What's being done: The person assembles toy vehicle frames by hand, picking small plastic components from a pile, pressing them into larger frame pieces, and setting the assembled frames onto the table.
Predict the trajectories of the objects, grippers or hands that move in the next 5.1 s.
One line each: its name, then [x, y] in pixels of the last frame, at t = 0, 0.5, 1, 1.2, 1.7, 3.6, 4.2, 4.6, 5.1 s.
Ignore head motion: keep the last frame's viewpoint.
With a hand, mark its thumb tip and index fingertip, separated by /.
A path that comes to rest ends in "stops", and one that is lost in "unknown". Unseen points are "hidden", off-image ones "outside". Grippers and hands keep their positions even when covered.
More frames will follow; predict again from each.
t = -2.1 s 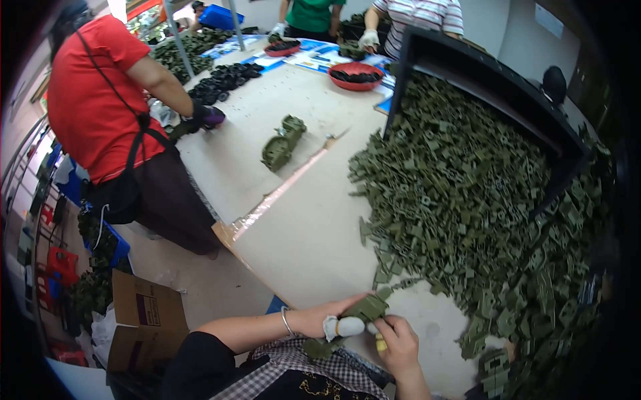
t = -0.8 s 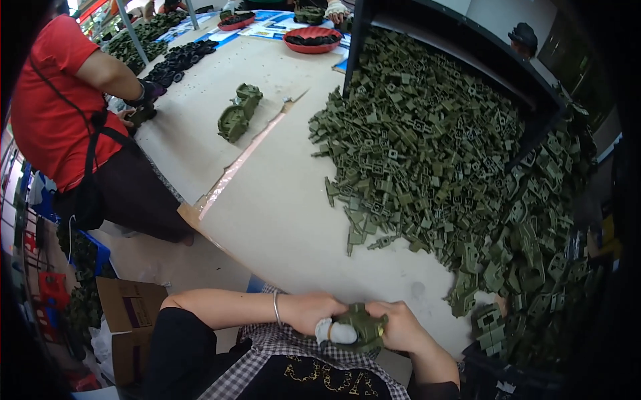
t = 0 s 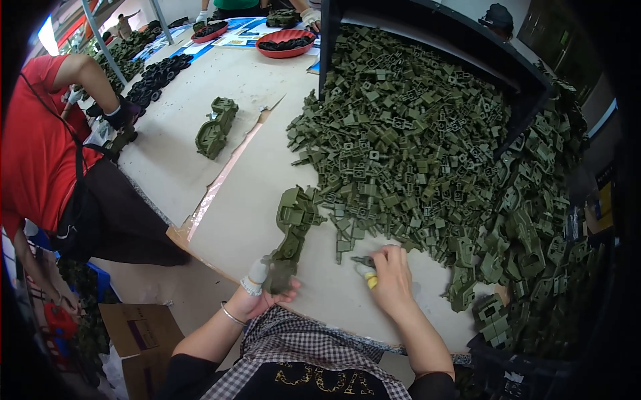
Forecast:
green toy vehicle frame: [291, 238] [370, 278] [396, 311] [397, 312] [370, 280] [330, 265] [327, 263] [330, 258] [332, 253]
green vehicle frame half: [462, 278] [462, 278] [462, 278] [462, 278] [462, 278] [358, 278] [352, 271] [352, 264] [351, 261]
left hand: [266, 262]/[293, 267] [331, 315]/[335, 273] [354, 341]/[359, 297] [360, 342]/[359, 300] [322, 299]/[331, 262] [313, 259]/[339, 247] [320, 259]/[335, 245] [324, 257]/[335, 244] [329, 261]/[336, 245]
right hand: [374, 271]/[376, 255] [342, 306]/[342, 291] [338, 323]/[330, 301] [335, 329]/[329, 305] [338, 306]/[340, 292] [335, 323]/[372, 279] [337, 315]/[366, 269] [339, 310]/[369, 265] [335, 304]/[369, 264]

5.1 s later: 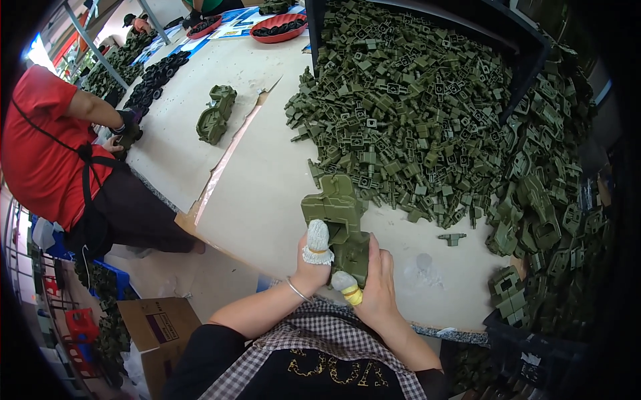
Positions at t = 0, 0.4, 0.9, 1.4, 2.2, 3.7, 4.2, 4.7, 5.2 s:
green toy vehicle frame: [335, 226] [329, 226] [331, 223] [346, 250] [350, 238] [250, 128] [226, 117] [224, 112] [235, 108]
green toy vehicle frame: [504, 226] [504, 226] [504, 226] [504, 226] [504, 226] [505, 219] [503, 239] [384, 228] [379, 229]
left hand: [332, 235]/[338, 217] [340, 244]/[342, 221] [324, 255]/[330, 234] [355, 257]/[360, 235] [309, 249]/[317, 221] [222, 155]/[230, 151] [254, 181]/[261, 173] [241, 134]/[205, 124] [245, 132]/[210, 116]
right hand: [341, 279]/[374, 235] [339, 280]/[372, 230] [356, 270]/[366, 229] [367, 269]/[372, 228] [379, 251]/[395, 207] [486, 240]/[518, 221] [498, 260]/[520, 243] [390, 262]/[418, 239] [389, 261]/[415, 237]

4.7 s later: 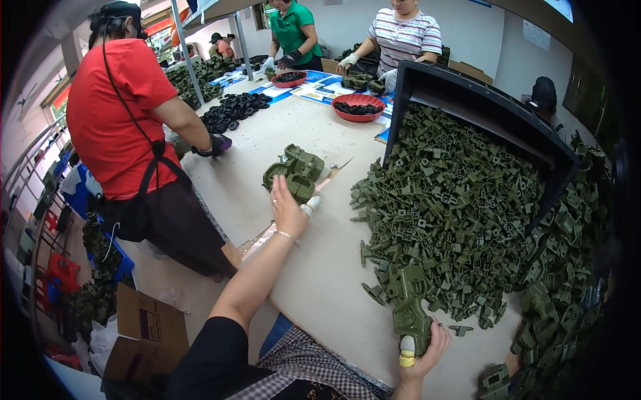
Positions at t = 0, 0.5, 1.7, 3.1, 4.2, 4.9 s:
green toy vehicle frame: [301, 174] [310, 173] [307, 173] [371, 272] [349, 319] [350, 306]
green toy vehicle frame: [411, 308] [406, 308] [463, 318] [475, 331] stops
left hand: [309, 198]/[281, 177] [311, 197]/[286, 172] [314, 197]/[280, 176] [347, 291]/[373, 292] [326, 305]/[343, 310] [332, 305]/[344, 289]
right hand: [406, 337]/[434, 322] [405, 336]/[431, 321] [455, 338]/[476, 335] [365, 315]/[387, 290] [381, 325]/[374, 302] [355, 321]/[364, 298]

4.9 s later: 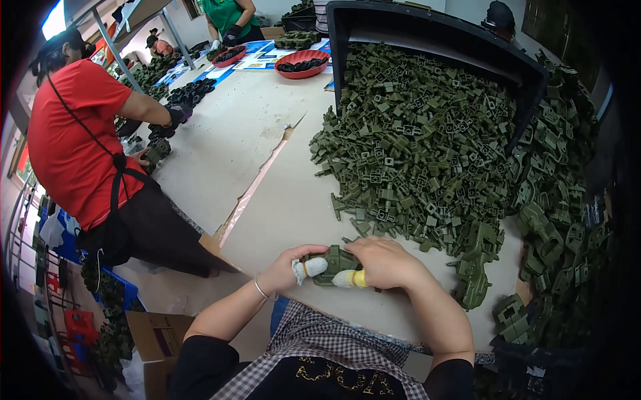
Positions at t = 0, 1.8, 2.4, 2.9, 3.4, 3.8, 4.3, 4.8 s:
green toy vehicle frame: [339, 266] [227, 124] stops
green toy vehicle frame: [476, 266] [468, 270] [378, 298] [368, 302] [316, 284] [315, 293] [353, 308] [368, 334]
green vehicle frame half: hidden hidden [390, 294] [399, 304] [487, 267] stops
left hand: [319, 269]/[327, 250] [349, 254]/[355, 235] [375, 305]/[376, 272] [372, 313]/[367, 279] [298, 248]/[335, 258] [297, 263]/[335, 267] [348, 329]/[361, 280] [357, 343]/[369, 322]
right hand: [344, 281]/[349, 254] [459, 293]/[470, 274] [380, 300]/[404, 263] [393, 307]/[410, 279] [375, 273]/[383, 261] [382, 271]/[382, 258] [369, 317]/[368, 306] [383, 331]/[380, 317]

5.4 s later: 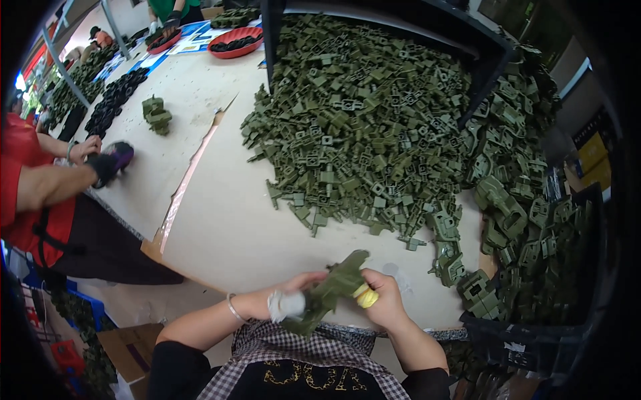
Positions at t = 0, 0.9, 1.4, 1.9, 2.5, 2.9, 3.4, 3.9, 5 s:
green toy vehicle frame: [329, 291] [260, 241] [279, 234] [320, 237] [376, 300] [308, 254] [273, 261] [299, 263] [294, 257]
green vehicle frame half: [446, 245] [446, 245] [446, 245] [446, 245] [446, 245] [446, 245] [438, 242] [320, 267] [311, 260]
small green plastic peg component: hidden [357, 241] [320, 283] [311, 286] hidden hidden hidden hidden hidden
left hand: [310, 308]/[321, 281] [233, 261]/[258, 264] [248, 262]/[279, 253] [299, 289]/[296, 255] [337, 331]/[328, 285] [282, 284]/[300, 253] [237, 252]/[287, 242] [281, 269]/[302, 238] [284, 259]/[305, 246]
right hand: [348, 296]/[346, 283] [365, 259]/[373, 240] [344, 295]/[338, 277] [321, 295]/[316, 280] [302, 315]/[297, 292] [321, 317]/[323, 300] [430, 271]/[458, 249] [319, 304]/[359, 263] [314, 297]/[333, 255]

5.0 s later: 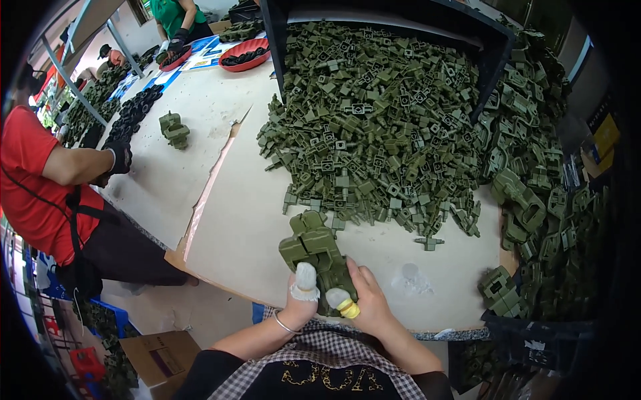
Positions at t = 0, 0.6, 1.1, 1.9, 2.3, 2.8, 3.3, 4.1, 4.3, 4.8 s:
green toy vehicle frame: [314, 260] [311, 258] [303, 262] [342, 269] [331, 277] [328, 278] [331, 262] [357, 263] [308, 236] [217, 135]
green toy vehicle frame: [500, 292] [500, 292] [500, 292] [500, 292] [500, 292] [500, 292] [500, 292] [500, 292] [500, 292] [493, 269]
left hand: [303, 262]/[324, 249] [310, 257]/[319, 248] [305, 260]/[314, 243] [350, 277]/[357, 246] [340, 274]/[346, 257] [337, 275]/[340, 259] [302, 273]/[306, 247] [309, 272]/[309, 252] [246, 243]/[255, 230] [233, 218]/[249, 209]
right hand: [334, 298]/[352, 257] [326, 299]/[350, 258] [334, 303]/[363, 251] [356, 290]/[363, 248] [357, 288]/[356, 250] [356, 288]/[351, 254] [349, 274]/[360, 232] [334, 270]/[332, 239] [380, 279]/[399, 244] [480, 286]/[510, 259]

